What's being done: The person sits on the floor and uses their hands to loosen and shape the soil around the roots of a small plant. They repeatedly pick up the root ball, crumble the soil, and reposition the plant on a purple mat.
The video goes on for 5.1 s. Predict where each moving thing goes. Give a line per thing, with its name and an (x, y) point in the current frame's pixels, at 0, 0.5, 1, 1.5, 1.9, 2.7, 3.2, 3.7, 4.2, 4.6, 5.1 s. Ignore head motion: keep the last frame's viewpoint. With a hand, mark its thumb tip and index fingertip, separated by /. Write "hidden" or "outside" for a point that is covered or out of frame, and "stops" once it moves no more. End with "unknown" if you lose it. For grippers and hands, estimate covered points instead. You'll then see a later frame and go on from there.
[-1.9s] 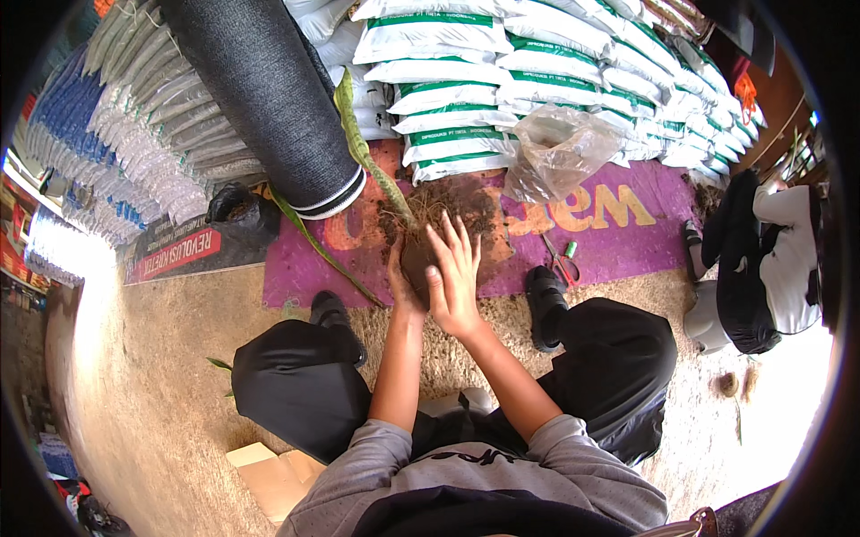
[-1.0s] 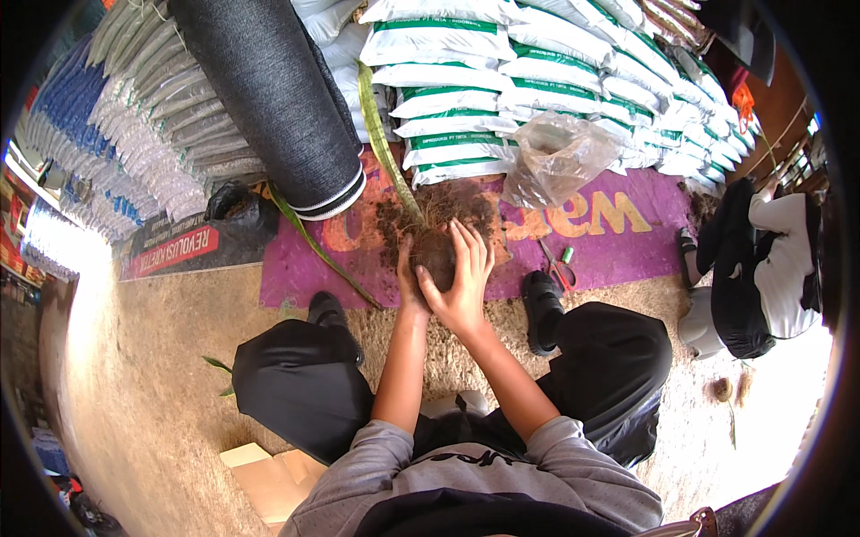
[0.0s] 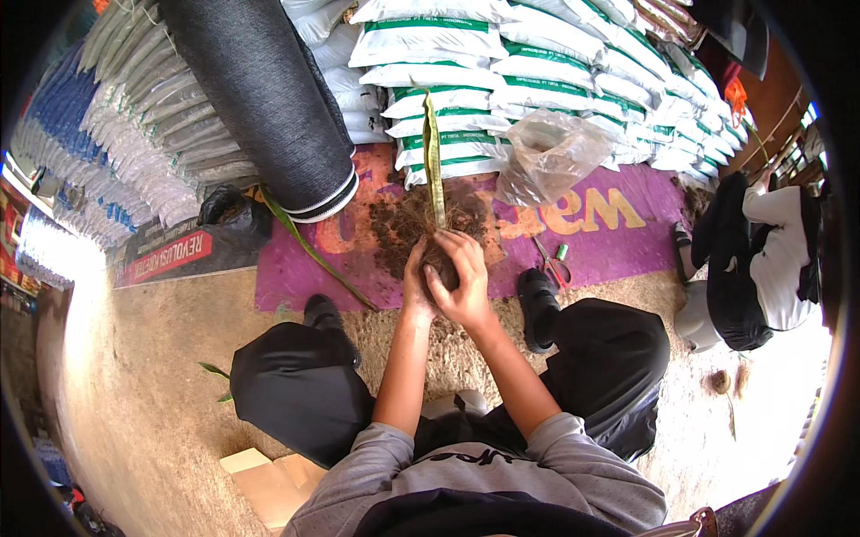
snake plant with soil root ball: (438, 262) (444, 248) (431, 259) (426, 259) (441, 248) (428, 263) (432, 265) (439, 263) (451, 247) (448, 258) (454, 244)
left hand: (415, 240)/(440, 233) (398, 236)/(423, 222) (409, 240)/(435, 231) (401, 237)/(418, 231) (393, 236)/(424, 226) (403, 241)/(415, 233) (405, 245)/(425, 238) (403, 241)/(434, 232) (423, 230)/(443, 219) (423, 239)/(435, 232) (387, 236)/(423, 219)
right hand: (434, 266)/(444, 234) (436, 259)/(458, 224) (425, 274)/(439, 237) (453, 253)/(467, 215) (433, 257)/(457, 223) (506, 228)/(509, 178) (482, 190)/(503, 144) (456, 233)/(471, 199) (447, 267)/(467, 221) (434, 268)/(454, 228) (437, 256)/(461, 219)

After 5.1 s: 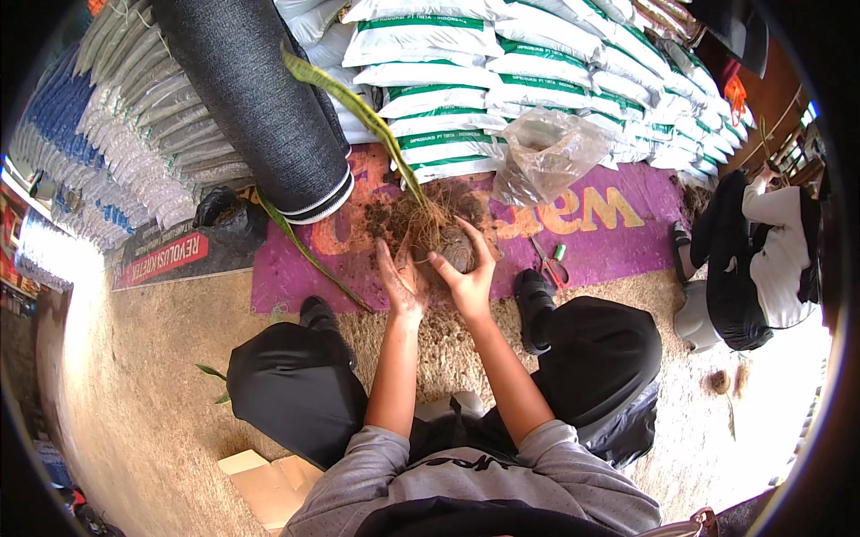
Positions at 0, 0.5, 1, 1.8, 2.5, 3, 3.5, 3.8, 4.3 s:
snake plant with soil root ball: (447, 247) (442, 265) (438, 253) (416, 247) (408, 257) (411, 253) (405, 261) (396, 258) (402, 266)
left hand: (379, 239)/(417, 220) (409, 243)/(430, 232) (392, 241)/(413, 226) (422, 252)/(413, 234) (419, 247)/(411, 231) (413, 245)/(405, 226) (401, 247)/(392, 234) (403, 249)/(400, 230) (390, 244)/(403, 234)
right hand: (430, 259)/(455, 221) (432, 270)/(447, 239) (444, 254)/(458, 223) (416, 248)/(435, 226) (416, 225)/(422, 212) (406, 215)/(417, 198) (399, 203)/(394, 182) (400, 246)/(396, 214) (407, 267)/(403, 234)

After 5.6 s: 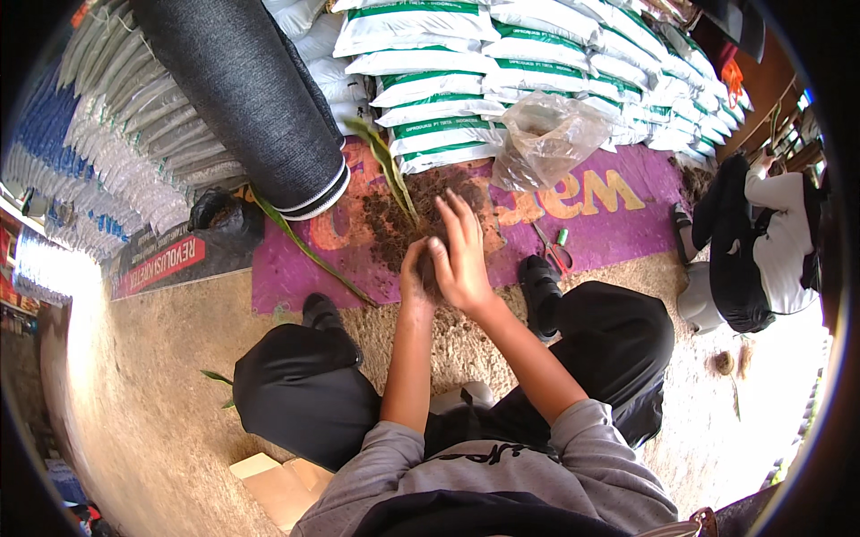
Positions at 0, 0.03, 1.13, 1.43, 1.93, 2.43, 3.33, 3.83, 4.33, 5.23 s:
snake plant with soil root ball: (427, 259) (433, 260) (389, 259) (396, 254) (403, 254) (412, 253) (415, 228) (428, 237) (414, 234) (429, 239)
left hand: (413, 234)/(432, 226) (412, 233)/(432, 226) (355, 237)/(373, 231) (367, 229)/(389, 224) (373, 238)/(391, 229) (382, 238)/(400, 231) (385, 214)/(415, 203) (403, 217)/(419, 211) (383, 218)/(411, 202) (399, 221)/(425, 213)
right hand: (446, 230)/(450, 193) (451, 226)/(455, 189) (538, 236)/(527, 234) (483, 232)/(486, 224) (464, 251)/(462, 237) (465, 188)/(453, 188) (445, 239)/(419, 208) (468, 203)/(450, 173) (431, 233)/(421, 199) (436, 250)/(441, 206)

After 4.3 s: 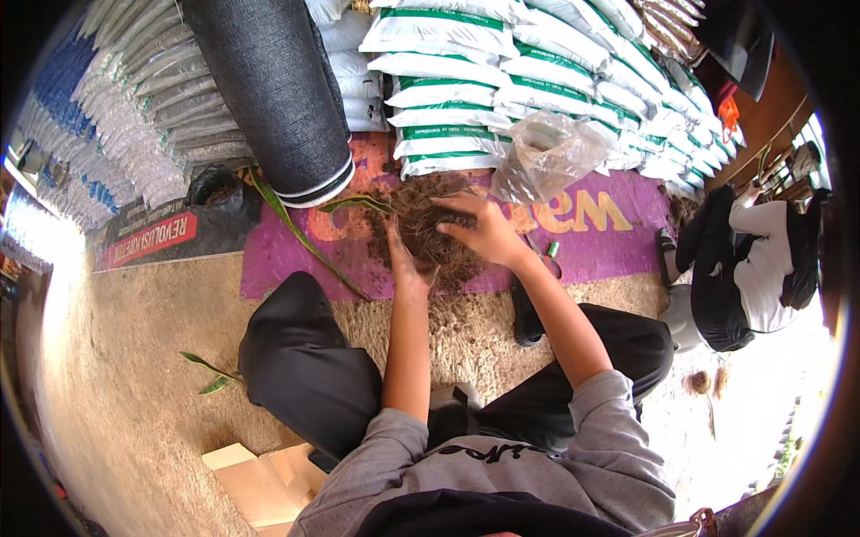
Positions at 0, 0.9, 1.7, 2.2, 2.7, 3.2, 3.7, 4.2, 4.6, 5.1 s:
snake plant with soil root ball: (423, 232) (437, 238) (471, 223) (471, 228) (452, 238) (458, 234) (466, 223) (447, 233) (439, 242) (450, 235)
left hand: (393, 215)/(421, 203) (408, 220)/(432, 215) (440, 215)/(440, 201) (465, 225)/(444, 213) (426, 229)/(454, 216) (425, 226)/(444, 217) (431, 222)/(444, 205) (419, 220)/(434, 213) (407, 224)/(436, 210) (415, 225)/(437, 211)
right hand: (443, 232)/(436, 198) (447, 248)/(455, 207) (512, 200)/(484, 188) (512, 224)/(489, 208) (460, 250)/(464, 216) (469, 244)/(482, 201) (478, 226)/(490, 203) (447, 255)/(465, 203) (431, 257)/(454, 205) (435, 260)/(463, 205)

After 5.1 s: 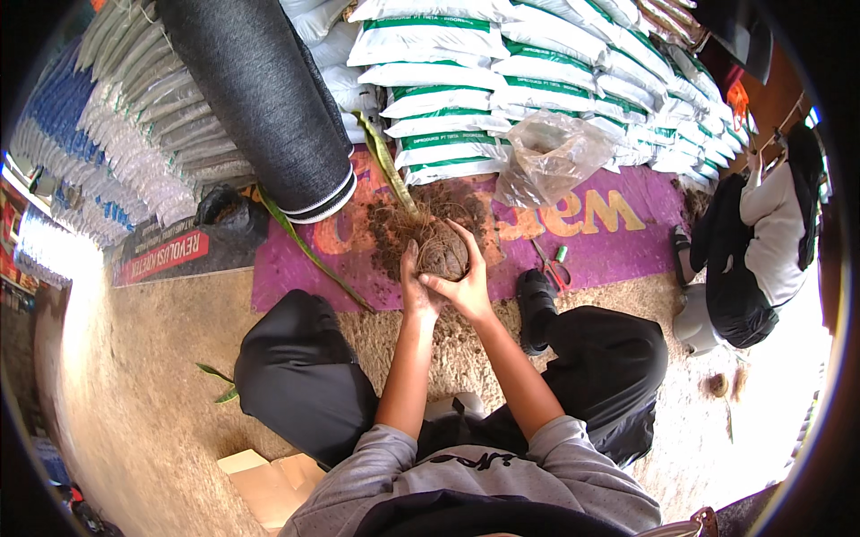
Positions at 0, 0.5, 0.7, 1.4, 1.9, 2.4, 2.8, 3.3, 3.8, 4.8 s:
snake plant with soil root ball: (441, 251) (448, 244) (431, 253) (420, 260) (421, 264) (433, 259) (441, 256) (442, 259) (422, 261) (434, 251)
left hand: (405, 242)/(430, 225) (405, 236)/(421, 221) (403, 235)/(430, 224) (379, 242)/(410, 225) (388, 243)/(416, 230) (413, 249)/(433, 237) (405, 251)/(426, 234) (411, 249)/(438, 232) (389, 254)/(419, 235) (407, 238)/(427, 228)
right hand: (422, 278)/(452, 220) (434, 262)/(457, 222) (431, 269)/(449, 228) (419, 298)/(427, 232) (422, 291)/(421, 236) (442, 260)/(442, 234) (453, 254)/(463, 233) (457, 254)/(466, 237) (421, 279)/(428, 242) (424, 268)/(439, 222)

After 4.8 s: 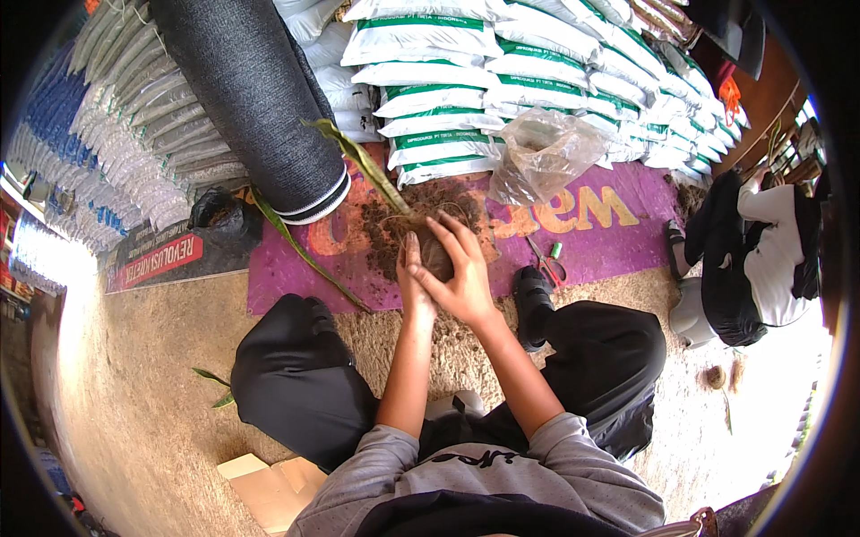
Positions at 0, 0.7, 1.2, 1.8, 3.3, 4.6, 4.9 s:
snake plant with soil root ball: (431, 250) (439, 263) (428, 263) (451, 252) (444, 248) (435, 263) (419, 250)
right hand: (423, 266)/(437, 220) (442, 262)/(450, 233) (441, 258)/(435, 245) (495, 238)/(471, 232) (436, 256)/(461, 223) (478, 265)/(456, 220) (413, 269)/(432, 214)

